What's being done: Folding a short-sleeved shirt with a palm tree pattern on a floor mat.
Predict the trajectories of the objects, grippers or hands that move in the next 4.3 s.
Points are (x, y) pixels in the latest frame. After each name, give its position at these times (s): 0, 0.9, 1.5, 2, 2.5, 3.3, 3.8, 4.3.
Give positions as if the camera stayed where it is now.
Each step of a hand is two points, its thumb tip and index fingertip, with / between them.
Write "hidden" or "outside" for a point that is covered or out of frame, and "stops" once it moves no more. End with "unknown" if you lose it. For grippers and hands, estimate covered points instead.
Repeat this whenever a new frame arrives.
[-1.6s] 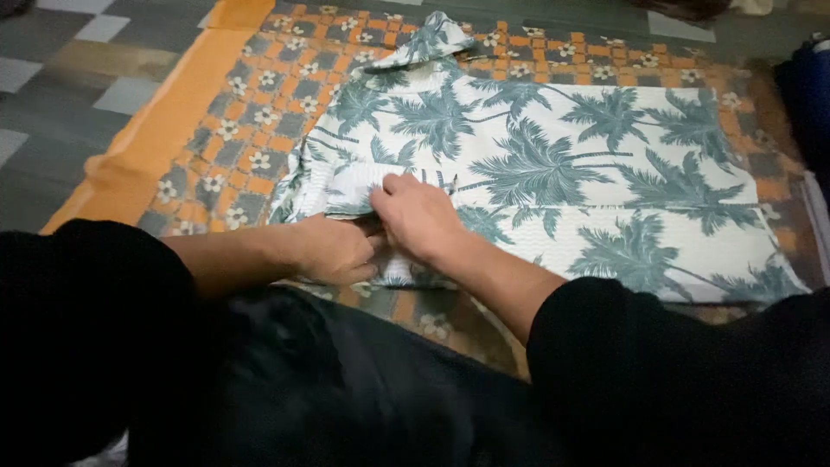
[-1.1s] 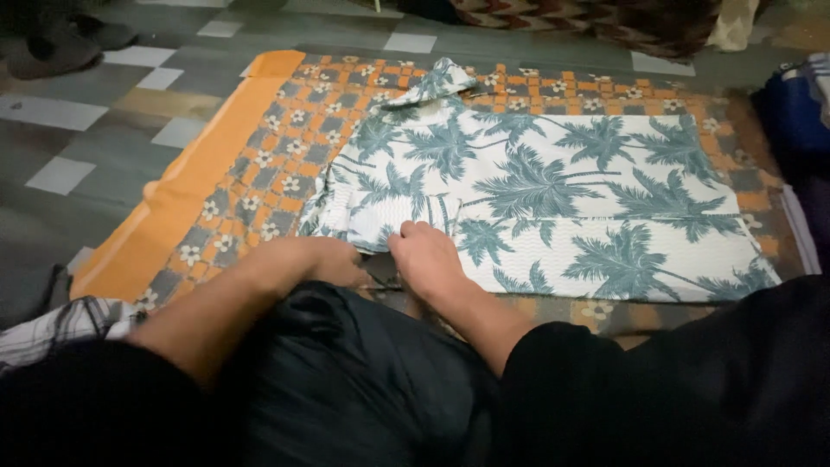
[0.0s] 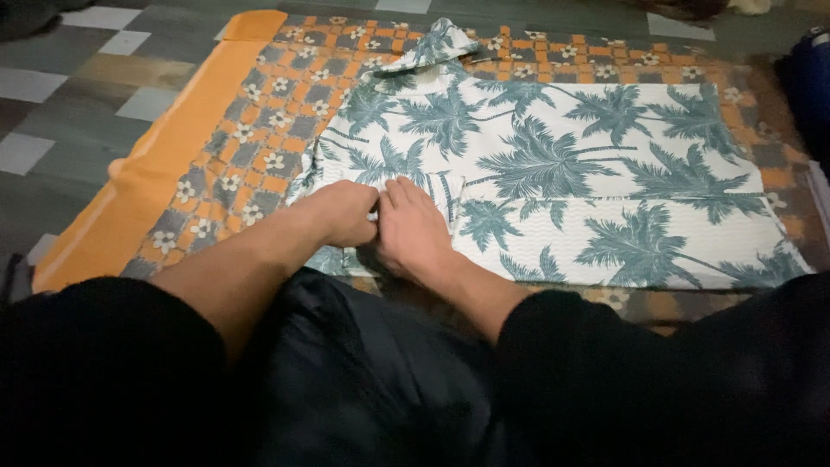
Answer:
left hand: (374, 224)/(369, 211) (391, 274)/(375, 192) (408, 242)/(382, 189) (398, 225)/(392, 186) (388, 222)/(344, 191) (396, 225)/(353, 189) (403, 254)/(387, 203) (407, 254)/(376, 234)
right hand: (377, 223)/(384, 196) (381, 237)/(399, 194) (387, 230)/(411, 187) (391, 217)/(414, 182) (396, 228)/(438, 187) (412, 249)/(441, 204) (568, 286)/(599, 238) (555, 276)/(595, 266)

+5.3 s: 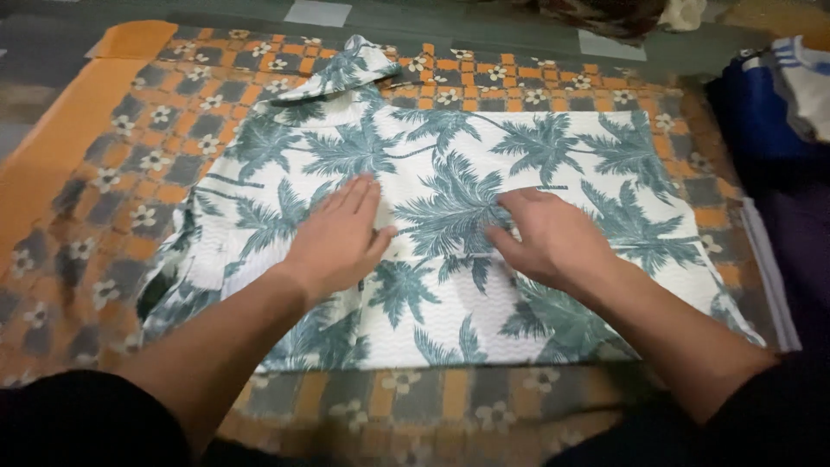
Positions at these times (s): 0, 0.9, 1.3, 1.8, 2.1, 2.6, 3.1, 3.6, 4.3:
left hand: (395, 228)/(378, 190) (367, 144)/(329, 118) (322, 150)/(296, 150) (311, 144)/(269, 117) (308, 141)/(264, 116) (308, 144)/(261, 119) (307, 142)/(249, 121) (324, 169)/(283, 143) (345, 211)/(305, 174)
right hand: (496, 231)/(502, 205) (556, 151)/(593, 124) (556, 154)/(587, 128) (501, 170)/(522, 131) (567, 141)/(612, 117) (587, 154)/(628, 130) (586, 154)/(627, 130) (589, 153)/(628, 129) (586, 160)/(626, 149)

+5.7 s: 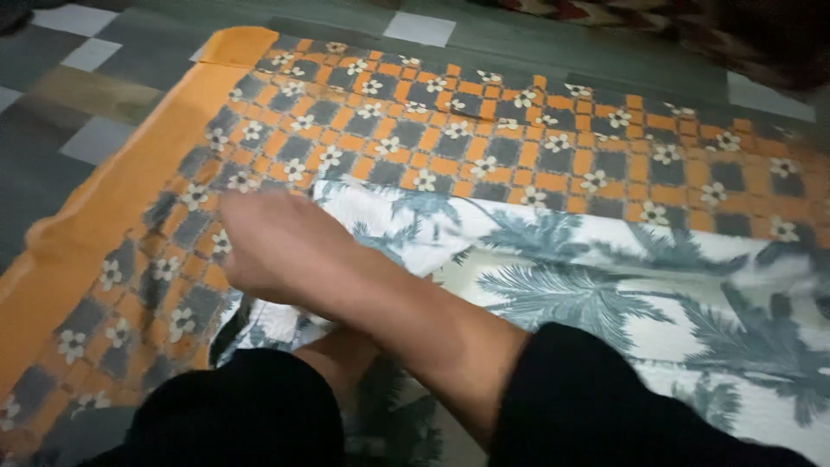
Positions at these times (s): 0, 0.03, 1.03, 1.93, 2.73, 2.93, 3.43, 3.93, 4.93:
white palm-print short-sleeved shirt: (551, 311) (554, 311) (530, 320) (539, 317) (560, 356) (562, 355) (534, 356) (539, 362) (535, 356)
left hand: (431, 308)/(432, 246) (427, 311)/(432, 252) (413, 261)/(384, 314) (267, 298)/(329, 279) (236, 365)/(216, 328) (230, 387)/(207, 380) (181, 355)/(175, 390) (236, 240)/(244, 237) (288, 204)/(297, 205)
right hand: (254, 247)/(244, 253) (254, 253)/(246, 243) (793, 311)/outside outside/(820, 282) outside outside (799, 373)/(827, 334) (272, 458)/(320, 418) (356, 417)/(343, 397)

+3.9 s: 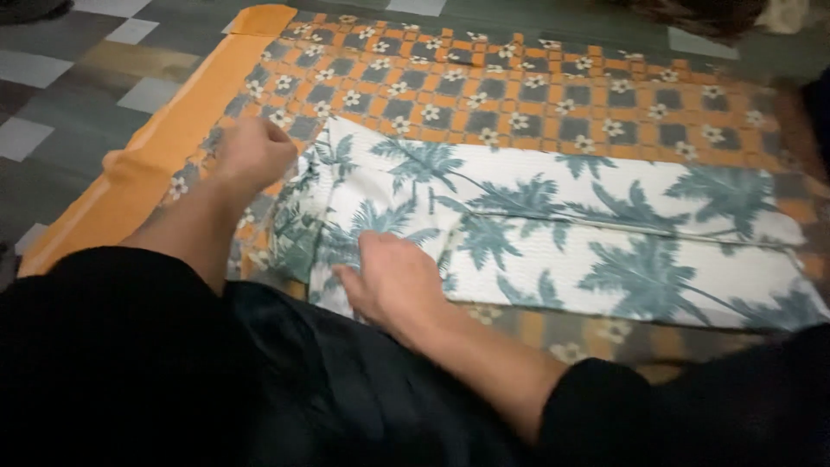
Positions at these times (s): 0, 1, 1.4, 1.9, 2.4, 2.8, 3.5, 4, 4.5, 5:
left hand: (288, 158)/(291, 160) (326, 132)/(333, 134) (321, 130)/(325, 131) (324, 127)/(326, 129) (319, 122)/(323, 129) (445, 151)/(448, 154) (463, 213)/(472, 217) (463, 216)/(470, 223) (462, 231)/(424, 227) (402, 206)/(384, 217)
right hand: (341, 278)/(370, 264) (404, 235)/(394, 222) (353, 296)/(349, 261) (324, 279)/(356, 317) (360, 299)/(350, 312) (739, 233)/(743, 234) (799, 232)/(812, 242) (772, 259)/(787, 271) (795, 265)/(802, 260) (782, 262)/(789, 263)

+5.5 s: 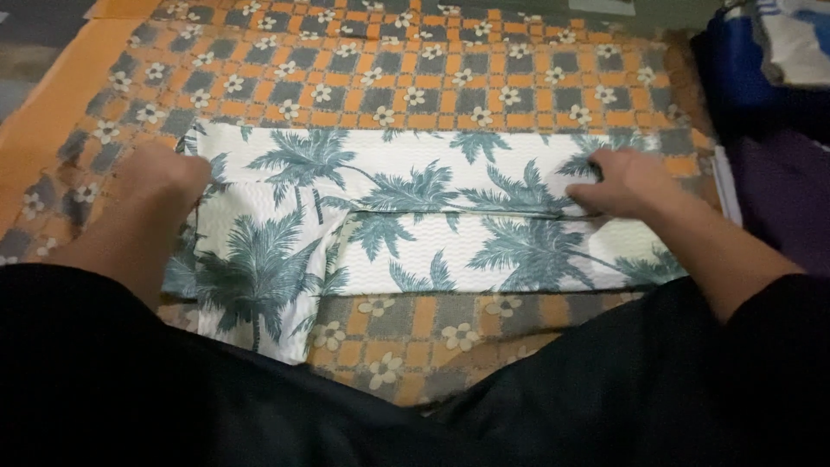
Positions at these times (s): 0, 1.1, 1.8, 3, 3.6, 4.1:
left hand: (198, 171)/(190, 192) (410, 178)/(394, 141) (412, 168)/(389, 125) (295, 159)/(250, 132) (263, 171)/(226, 135) (251, 248)/(237, 234)
right hand: (567, 188)/(590, 164) (443, 175)/(466, 136) (454, 155)/(487, 118) (581, 148)/(635, 134) (576, 160)/(635, 144) (314, 291)/(342, 295)

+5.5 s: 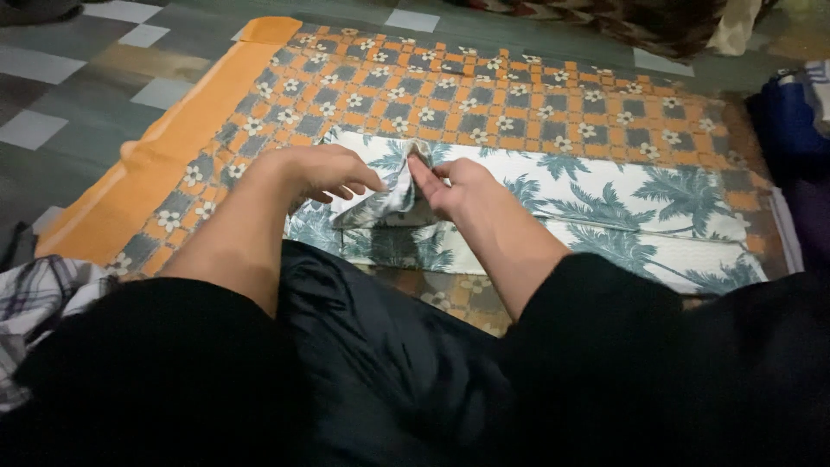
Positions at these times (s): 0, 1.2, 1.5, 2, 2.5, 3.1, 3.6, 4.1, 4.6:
white palm-print short-sleeved shirt: (525, 221) (523, 224) (524, 223) (523, 224) (510, 215) (508, 218) (508, 218) (509, 225) (515, 219)
left hand: (390, 190)/(367, 175) (345, 164)/(335, 166) (358, 161)/(337, 167) (344, 159)/(330, 163) (373, 179)/(383, 179) (374, 216)/(376, 172) (373, 204)/(378, 171) (343, 163)/(340, 165) (350, 151)/(352, 154)
right hand: (437, 167)/(437, 171) (444, 189)/(446, 179) (443, 186)/(444, 186) (440, 179)/(445, 172) (386, 182)/(386, 165) (382, 188)/(397, 159) (404, 182)/(420, 160) (440, 173)/(435, 176) (437, 158)/(442, 151)

